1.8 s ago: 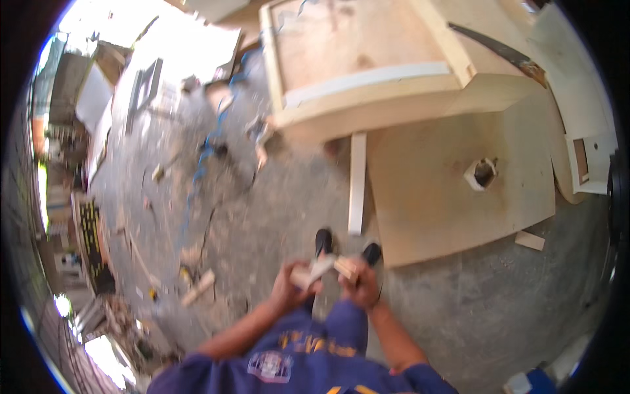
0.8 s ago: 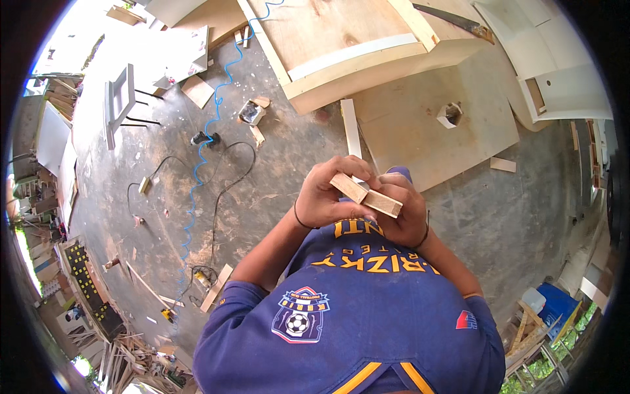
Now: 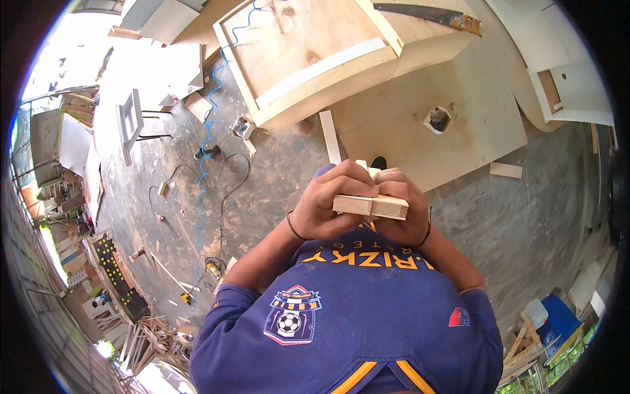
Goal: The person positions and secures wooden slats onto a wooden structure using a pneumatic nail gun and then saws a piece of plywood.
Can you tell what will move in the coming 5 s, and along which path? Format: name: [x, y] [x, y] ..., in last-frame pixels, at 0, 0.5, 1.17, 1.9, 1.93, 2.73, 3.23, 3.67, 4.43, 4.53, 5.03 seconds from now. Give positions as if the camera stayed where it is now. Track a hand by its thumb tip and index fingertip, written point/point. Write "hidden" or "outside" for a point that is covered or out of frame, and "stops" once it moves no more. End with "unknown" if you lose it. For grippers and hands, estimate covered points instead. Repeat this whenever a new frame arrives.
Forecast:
long wooden slat: [352, 204] [348, 100] [288, 47] [349, 36] [349, 39] [343, 111] [348, 144] [387, 213] [380, 176] [379, 176] [331, 133]
shorter wooden slat: [389, 207] [410, 130] [442, 144] [439, 139] stops
green pneumatic nail gun: hidden outside outside outside outside outside outside outside [311, 12] [310, 13] [324, 20]
left hand: [369, 215]/[373, 195] [363, 109]/[358, 91] [284, 54]/[276, 49] [358, 38]/[349, 35] [358, 40]/[349, 38] [352, 106]/[344, 110] [355, 138]/[352, 143] [421, 212]/[416, 209] [386, 171]/[383, 173] [385, 170]/[383, 173] [334, 129]/[329, 132]
right hand: [364, 213]/[376, 190] [405, 126]/[405, 113] [457, 133]/[458, 133] [470, 91]/[470, 95] [469, 82]/[468, 87] [449, 27]/[449, 32] [327, 10]/[331, 11] [282, 1]/outside [299, 12]/[307, 8] [296, 13]/[306, 12] [322, 31]/[324, 26]

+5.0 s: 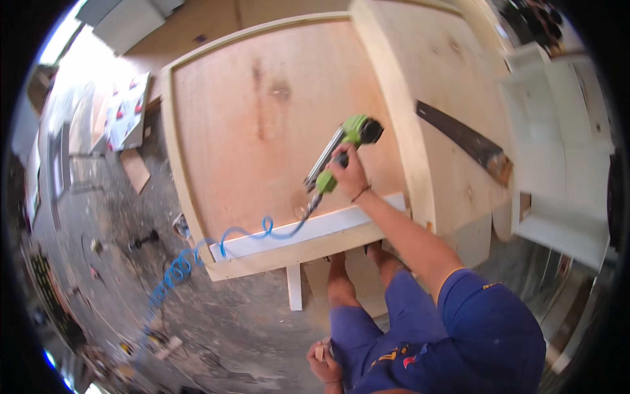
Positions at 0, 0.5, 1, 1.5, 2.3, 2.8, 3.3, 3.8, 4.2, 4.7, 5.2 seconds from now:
long wooden slat: [321, 351] [321, 342] [396, 333] [411, 293] [370, 243] [464, 252] [461, 205] [466, 214] [458, 217] stops
green pneumatic nail gun: [343, 152] [421, 290] [393, 278] [371, 277] [371, 275] [377, 271] stops
left hand: [325, 347]/[317, 345] [303, 362]/[293, 355] [398, 347]/[390, 338] [428, 298]/[417, 290] [411, 218]/[397, 210] [396, 251]/[391, 248] [422, 225]/[429, 207] [427, 237]/[430, 220] [431, 236]/[432, 218] [436, 245]/[429, 228] [436, 245]/[430, 228]
right hand: [330, 164]/[336, 152] [404, 296]/[408, 292] [385, 274]/[386, 270] [365, 268]/[366, 268] [365, 266]/[369, 264] [475, 254]/[474, 247] [492, 196]/[489, 195] [482, 209]/[493, 201] [465, 218]/[465, 205] stops

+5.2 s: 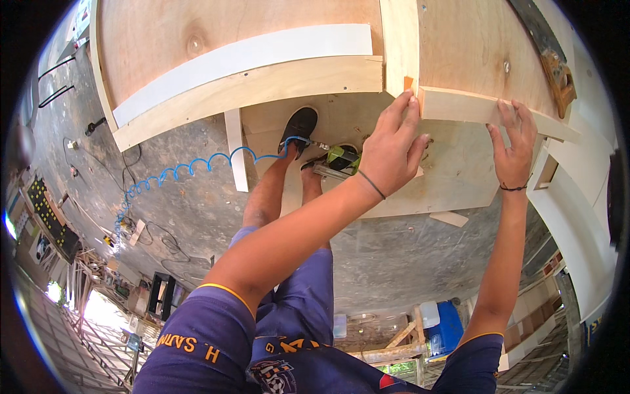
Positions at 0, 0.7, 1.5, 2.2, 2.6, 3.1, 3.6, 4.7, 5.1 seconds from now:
long wooden slat: [482, 107] [491, 113] [483, 115] [464, 109] [465, 108] [465, 108] [465, 109] [456, 111] [453, 112]
left hand: [422, 139]/[415, 98] [407, 115]/[423, 87] [407, 114]/[433, 89] [416, 116]/[436, 89] [423, 147]/[420, 96] [424, 147]/[417, 94] [421, 139]/[415, 100] [409, 107]/[435, 92] [414, 106]/[434, 90]
right hand: [493, 126]/[499, 102] [483, 123]/[484, 97] [456, 121]/[458, 91] [462, 125]/[464, 95] [463, 124]/[465, 96] [464, 126]/[464, 96] [464, 126]/[466, 95] [463, 121]/[464, 93] [466, 119]/[465, 92]

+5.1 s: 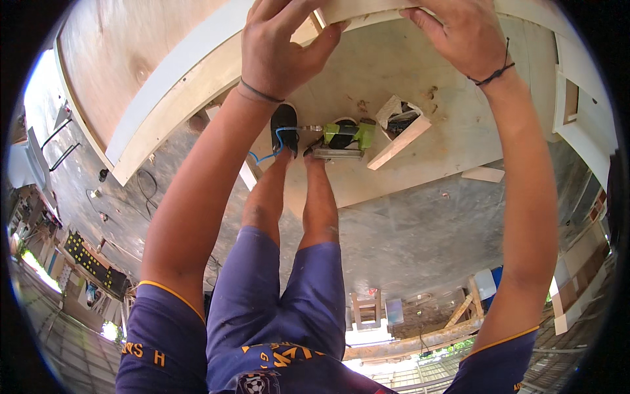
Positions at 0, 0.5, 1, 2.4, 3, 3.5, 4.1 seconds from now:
long wooden slat: [389, 6] [387, 2] outside outside outside outside outside
left hand: [333, 22]/outside [333, 23]/outside [329, 27]/outside outside outside outside outside
right hand: [419, 12]/outside [418, 13]/outside [421, 13]/outside [363, 168]/[373, 153] [352, 167]/[364, 154] [336, 138]/[348, 126] [289, 29]/[325, 24]

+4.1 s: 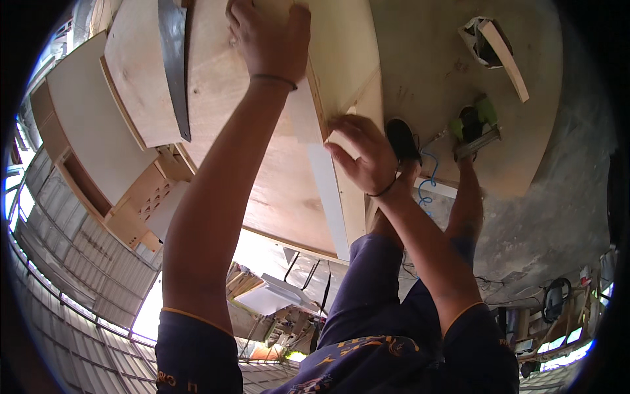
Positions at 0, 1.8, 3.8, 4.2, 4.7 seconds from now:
long wooden slat: [298, 84] [319, 111] [256, 22] [263, 4] outside
green pneumatic nail gun: [474, 126] [474, 126] [476, 122] [481, 128] [426, 180]
right hand: [330, 146]/[333, 126] [330, 127]/[339, 107] [465, 110]/[488, 129] [471, 126]/[493, 119] [437, 201]/[439, 164]

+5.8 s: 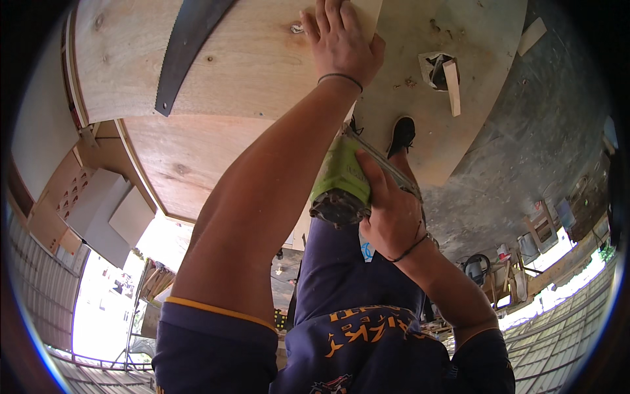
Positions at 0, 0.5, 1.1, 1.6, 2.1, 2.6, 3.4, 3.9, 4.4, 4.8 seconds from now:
long wooden slat: [367, 20] [367, 18] [359, 21] [351, 12] outside outside outside outside outside outside
green pneumatic nail gun: [349, 178] [353, 174] [345, 173] [395, 162] [455, 119] [471, 105] [452, 106] [417, 124] [413, 152] [404, 122]
left hand: [372, 34]/[346, 0] [373, 35]/[349, 1] [370, 37]/[344, 7] [363, 39]/[338, 6] outside outside outside outside outside outside
right hand: [363, 204]/[361, 149] [365, 201]/[368, 146] [357, 198]/[358, 147] [401, 183]/[430, 138] [466, 132]/[486, 91] [483, 116]/[503, 77] [469, 119]/[486, 63] [441, 148]/[441, 68] [427, 177]/[416, 104] [423, 141]/[412, 75]

